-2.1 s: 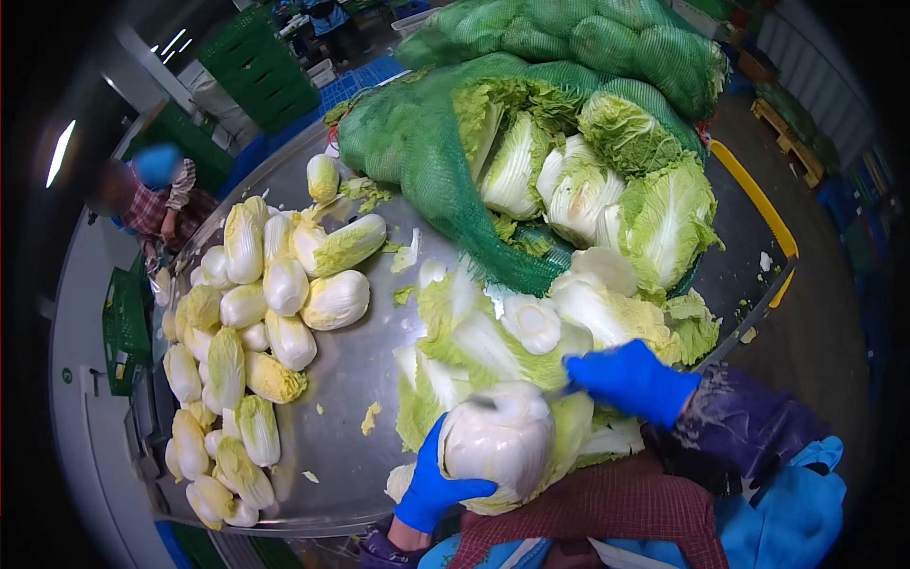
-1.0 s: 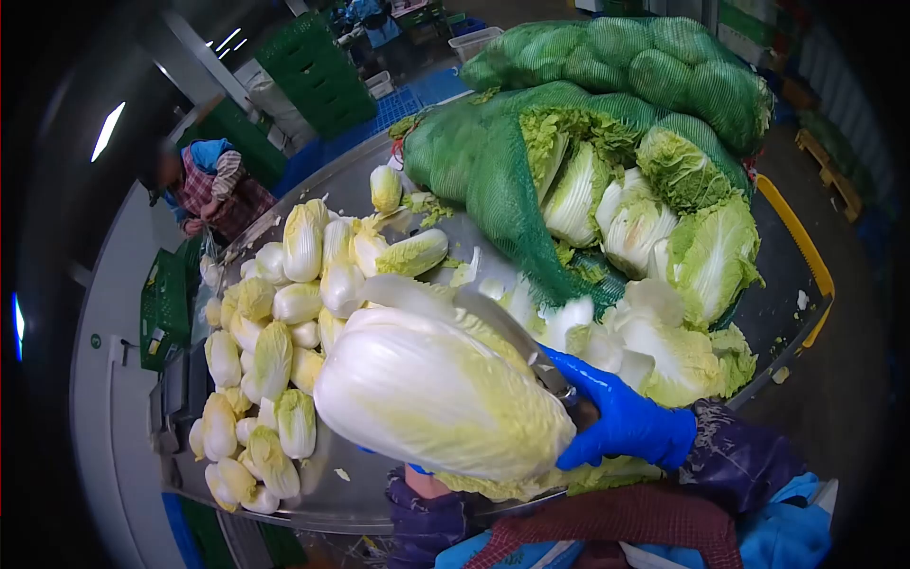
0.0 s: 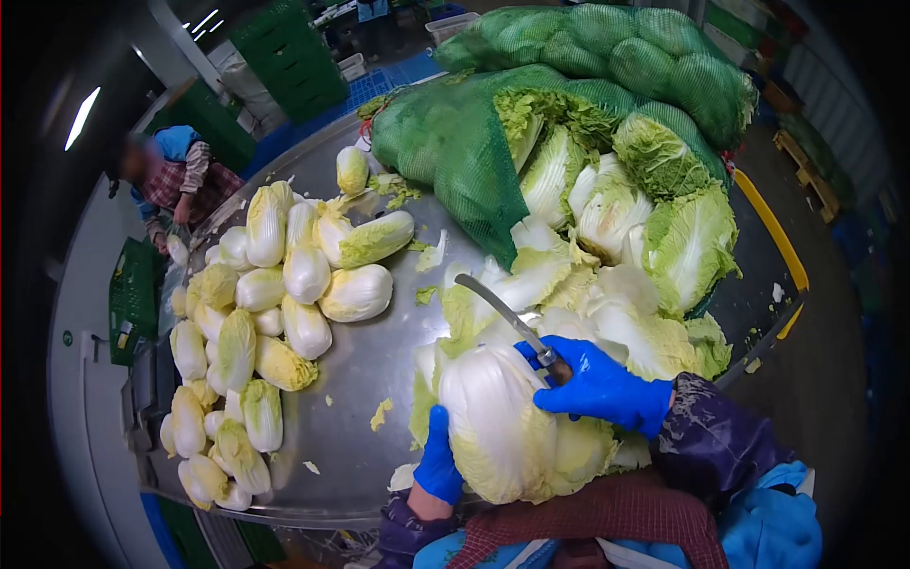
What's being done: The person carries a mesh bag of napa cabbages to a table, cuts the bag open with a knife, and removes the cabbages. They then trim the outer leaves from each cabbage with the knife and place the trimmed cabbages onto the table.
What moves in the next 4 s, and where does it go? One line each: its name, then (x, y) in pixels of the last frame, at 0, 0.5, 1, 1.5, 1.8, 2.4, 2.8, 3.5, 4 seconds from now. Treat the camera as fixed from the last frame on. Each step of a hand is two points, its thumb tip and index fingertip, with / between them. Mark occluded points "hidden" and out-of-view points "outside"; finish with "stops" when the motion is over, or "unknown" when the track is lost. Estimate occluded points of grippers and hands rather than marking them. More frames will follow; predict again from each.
curved knife: (512, 319) (560, 354) (495, 362) (555, 309) (645, 326) (526, 310) (561, 296) (501, 338) (531, 338)
pale napa cabbage: (498, 424) (487, 416) (496, 409) (499, 428) (439, 418) (477, 398) (467, 426) (489, 405) (440, 407)
left hand: (431, 408)/(477, 388) (431, 419)/(468, 382) (535, 439)/(453, 355) (491, 439)/(465, 373) (360, 410)/(423, 359) (417, 390)/(447, 366) (415, 396)/(493, 375) (497, 420)/(444, 349) (369, 392)/(422, 355)
right hand: (538, 400)/(524, 361) (542, 388)/(537, 326) (531, 425)/(521, 347) (575, 406)/(542, 370) (625, 357)/(606, 307) (535, 400)/(527, 353) (585, 346)/(583, 312) (541, 404)/(523, 333) (572, 384)/(554, 326)

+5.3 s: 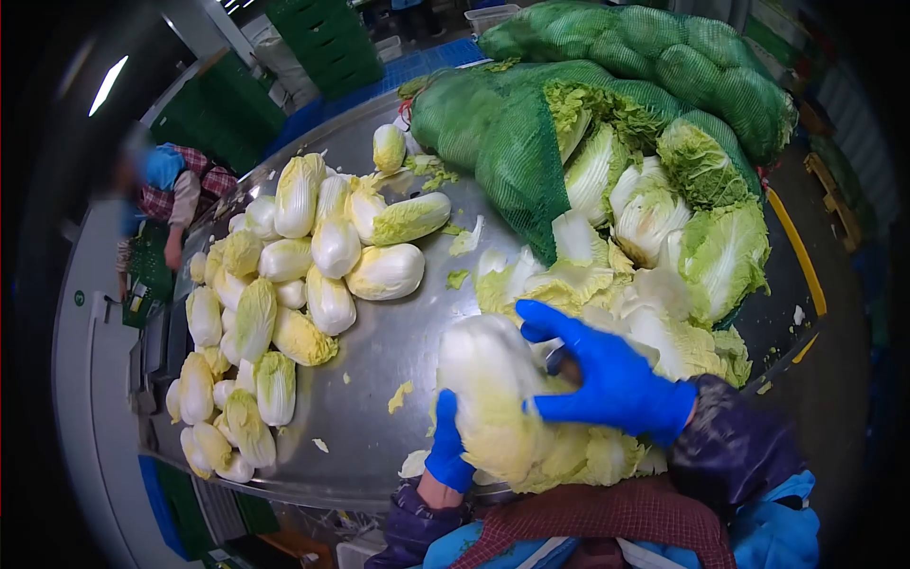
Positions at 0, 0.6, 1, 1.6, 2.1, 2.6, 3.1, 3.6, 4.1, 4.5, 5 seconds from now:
curved knife: (555, 361) (543, 347) (541, 295) (525, 315) (574, 251) (568, 419) (525, 292) hidden hidden hidden (763, 208)
pale napa cabbage: (492, 398) (504, 397) (519, 409) (520, 410) (505, 423) (465, 384) (444, 378) (335, 346) (260, 318) stops
pile of loose cabbage leaves: (609, 356) (609, 356) (609, 356) (609, 356) (609, 356) (609, 356) (609, 356) (609, 356) (619, 353) (703, 355) (703, 355)
left hand: (442, 388)/(484, 363) (453, 392)/(494, 368) (477, 396)/(507, 379) (490, 417)/(507, 383) (458, 381)/(534, 363) (430, 368)/(484, 338) (389, 361)/(435, 335) (248, 297)/(264, 278) (621, 309)/(610, 247) (684, 241)/(678, 206) (730, 271)/(699, 202)
right hand: (548, 385)/(539, 305) (542, 388)/(525, 302) (563, 361)/(528, 304) (557, 394)/(531, 317) (585, 319)/(578, 288) (545, 464)/(525, 392) (535, 352)/(535, 310) (495, 454)/(463, 413) (523, 452)/(521, 434) (748, 297)/(741, 273) (757, 244)/(754, 228)

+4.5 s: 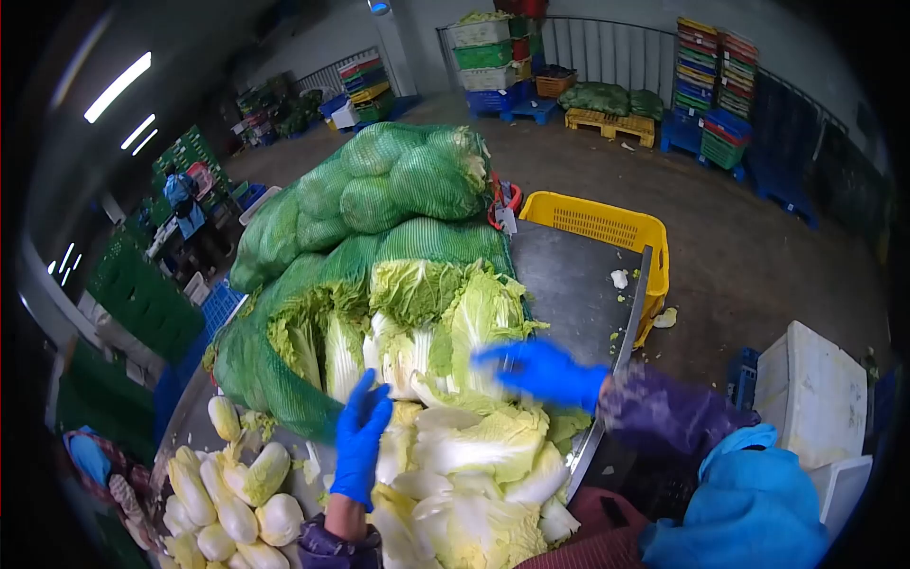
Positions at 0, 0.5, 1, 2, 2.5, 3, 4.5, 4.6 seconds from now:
curved knife: hidden (461, 290) (329, 502) hidden hidden hidden (443, 464) (438, 467)
leafy green napa cabbage: (478, 334) (462, 341) (381, 396) (304, 517) (312, 525) (321, 556) (393, 523) (382, 509)
pile of loose cabbage leaves: (462, 481) (462, 481) (462, 481) (465, 476) (490, 446) (570, 325) (526, 345) (526, 345)
left hand: (392, 404)/(379, 374) (467, 373)/(411, 336) (379, 463)/(325, 426) (288, 551)/(259, 526) (302, 566)/(266, 538) outside (365, 547)/(347, 510) (355, 531)/(322, 486)
right hand: (494, 382)/(480, 364) (470, 333)/(473, 309) (379, 504)/(351, 432) (473, 550)/(464, 545) (532, 446)/(515, 445) (606, 245)/(602, 236) (466, 495)/(455, 476) (459, 500)/(450, 477)

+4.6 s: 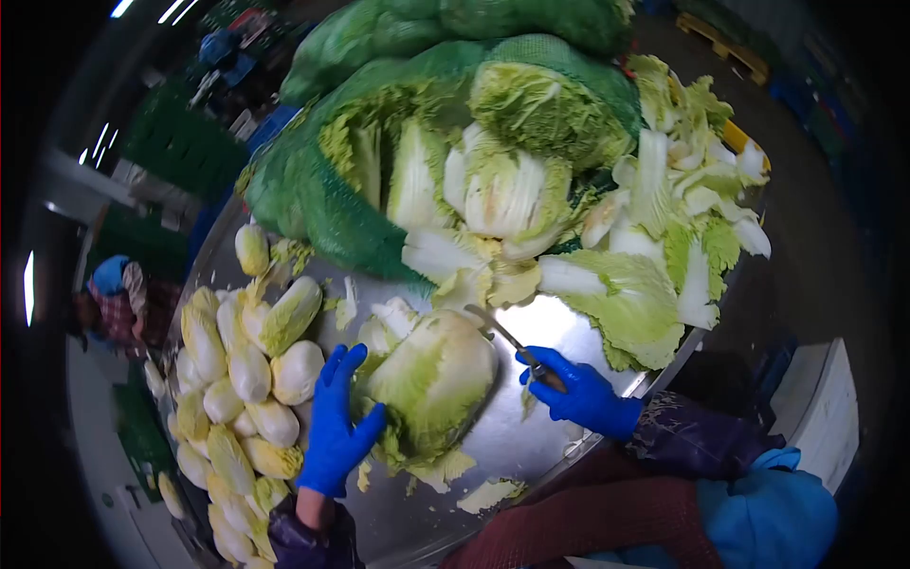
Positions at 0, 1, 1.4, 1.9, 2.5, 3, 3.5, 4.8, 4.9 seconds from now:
curved knife: (512, 341) (448, 331) (456, 331) (489, 354) (503, 289) (434, 319) (426, 329) (484, 514) (486, 514)
leafy green napa cabbage: (429, 387) (423, 368) (438, 376) (455, 397) (436, 429) (427, 414) (412, 396) (474, 499) (479, 497)
left hand: (391, 418)/(357, 352) (422, 412)/(375, 342) (452, 425)/(381, 358) (486, 459)/(399, 426) (409, 413)/(391, 377) (384, 406)/(351, 379) (444, 436)/(352, 377) (461, 548)/(432, 454) (471, 541)/(442, 453)
right hand: (530, 391)/(523, 356) (489, 352)/(489, 346) (486, 347)/(489, 342) (514, 375)/(490, 322) (524, 366)/(521, 338) (447, 407)/(443, 345) (457, 419)/(439, 354) (525, 450)/(497, 441) (527, 439)/(499, 428)

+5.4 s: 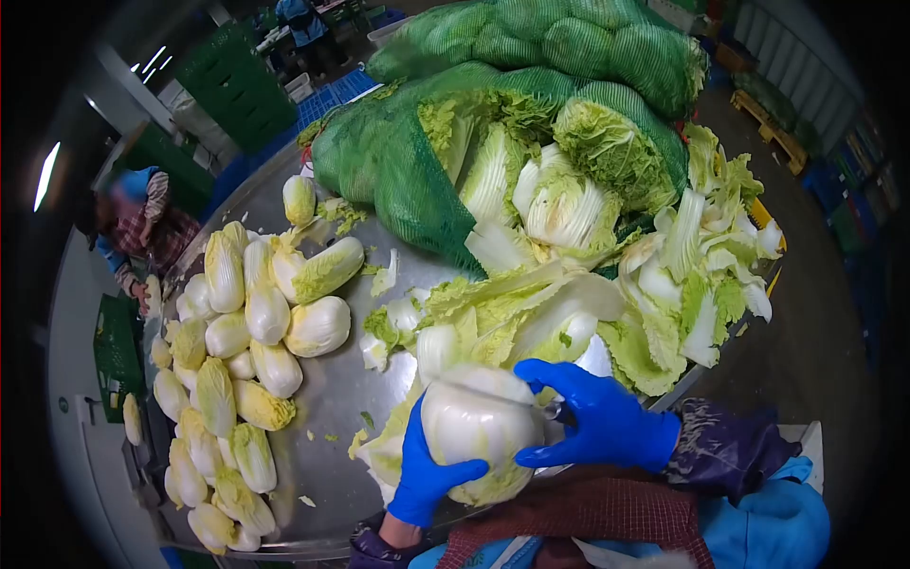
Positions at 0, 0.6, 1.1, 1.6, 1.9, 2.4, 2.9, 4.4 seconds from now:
curved knife: (505, 398) (473, 381) (501, 463) (494, 411) (569, 289) (513, 321) (537, 318) (473, 344)
leafy green napa cabbage: (481, 432) (456, 429) (490, 460) (479, 428) (438, 431) (484, 407) (463, 412) (468, 413)
left hand: (488, 465)/(438, 391) (402, 438)/(406, 398) (463, 493)/(464, 411) (457, 459)/(448, 396) (392, 425)/(415, 398) (426, 397)/(438, 369) (414, 419)/(433, 392) (478, 434)/(417, 362)
right hand: (528, 443)/(530, 370) (520, 397)/(503, 360) (546, 396)/(519, 371) (532, 443)/(523, 375) (572, 368)/(569, 316) (512, 412)/(507, 365) (553, 365)/(559, 305) (499, 421)/(499, 341)

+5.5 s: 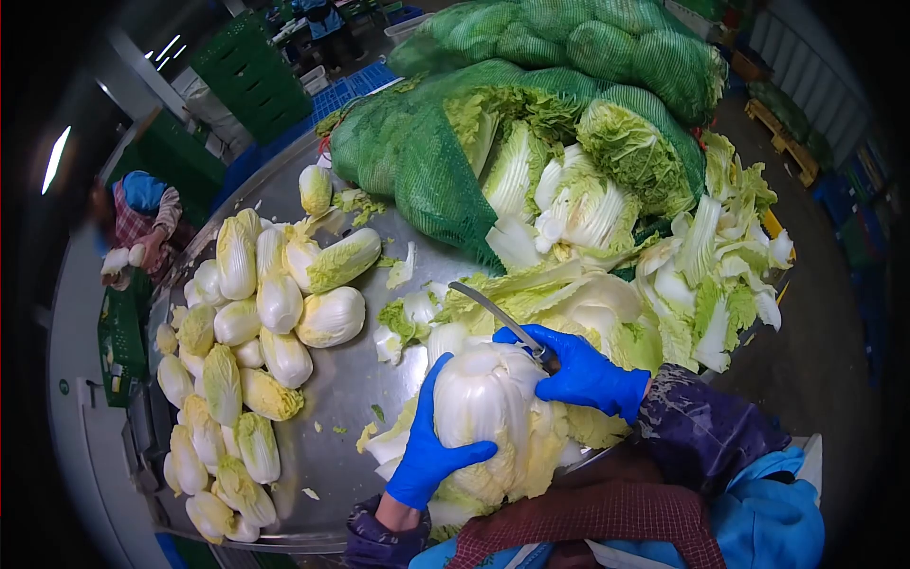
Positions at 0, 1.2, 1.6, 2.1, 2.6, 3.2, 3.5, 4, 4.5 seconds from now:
curved knife: (509, 321) (542, 360) (518, 317) (505, 337) (542, 298) (491, 336) (553, 295) (483, 344) (536, 297)
leafy green napa cabbage: (492, 418) (506, 443) (498, 417) (501, 418) (464, 428) (489, 422) (488, 437) (494, 421) (504, 418)
left hand: (498, 447)/(444, 361) (499, 476)/(481, 395) (442, 410)/(464, 384) (506, 421)/(455, 361) (402, 407)/(466, 359) (468, 413)/(462, 374) (455, 435)/(460, 396) (508, 434)/(439, 358) (480, 408)/(464, 370)
right hand: (533, 387)/(503, 336) (569, 415)/(555, 359) (529, 404)/(516, 331) (535, 408)/(527, 336) (549, 382)/(543, 311) (525, 405)/(514, 341) (566, 364)/(550, 323) (514, 418)/(504, 338) (553, 384)/(523, 336)

